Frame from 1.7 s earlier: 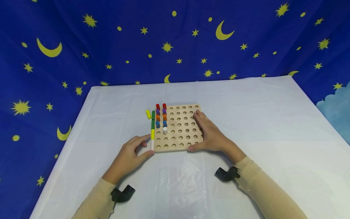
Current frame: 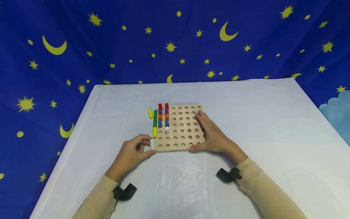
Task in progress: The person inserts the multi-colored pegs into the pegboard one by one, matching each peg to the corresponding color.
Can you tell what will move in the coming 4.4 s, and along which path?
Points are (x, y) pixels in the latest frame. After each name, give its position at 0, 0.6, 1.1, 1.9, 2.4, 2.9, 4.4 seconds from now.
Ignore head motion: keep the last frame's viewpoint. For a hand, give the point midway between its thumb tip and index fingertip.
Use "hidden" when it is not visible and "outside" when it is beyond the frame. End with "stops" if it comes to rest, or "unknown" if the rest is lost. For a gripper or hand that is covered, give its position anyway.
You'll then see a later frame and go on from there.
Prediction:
white peg: (153, 144) (157, 132) (159, 128) stops
yellow peg: (150, 113) (150, 113) (150, 113) (150, 113) (150, 113) (145, 119) (167, 134)
left hand: (153, 147) (158, 133) (160, 130) (146, 113) (150, 113) (145, 118) (168, 138)

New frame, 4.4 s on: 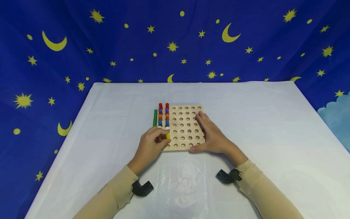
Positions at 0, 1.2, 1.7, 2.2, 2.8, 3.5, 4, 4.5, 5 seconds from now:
green peg: (155, 122) (155, 122) (155, 122) (155, 122) (155, 122) (153, 120) (148, 126) (163, 141) (168, 141)
left hand: (169, 138) (153, 133) (153, 136) (160, 135) (160, 139) (152, 119) (149, 125) (164, 143) (168, 145)

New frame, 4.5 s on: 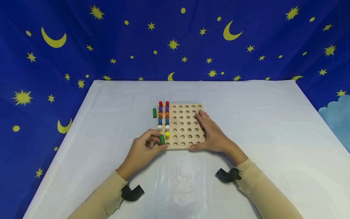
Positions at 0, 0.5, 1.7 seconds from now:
left hand: (163, 141) (168, 143) (151, 110)

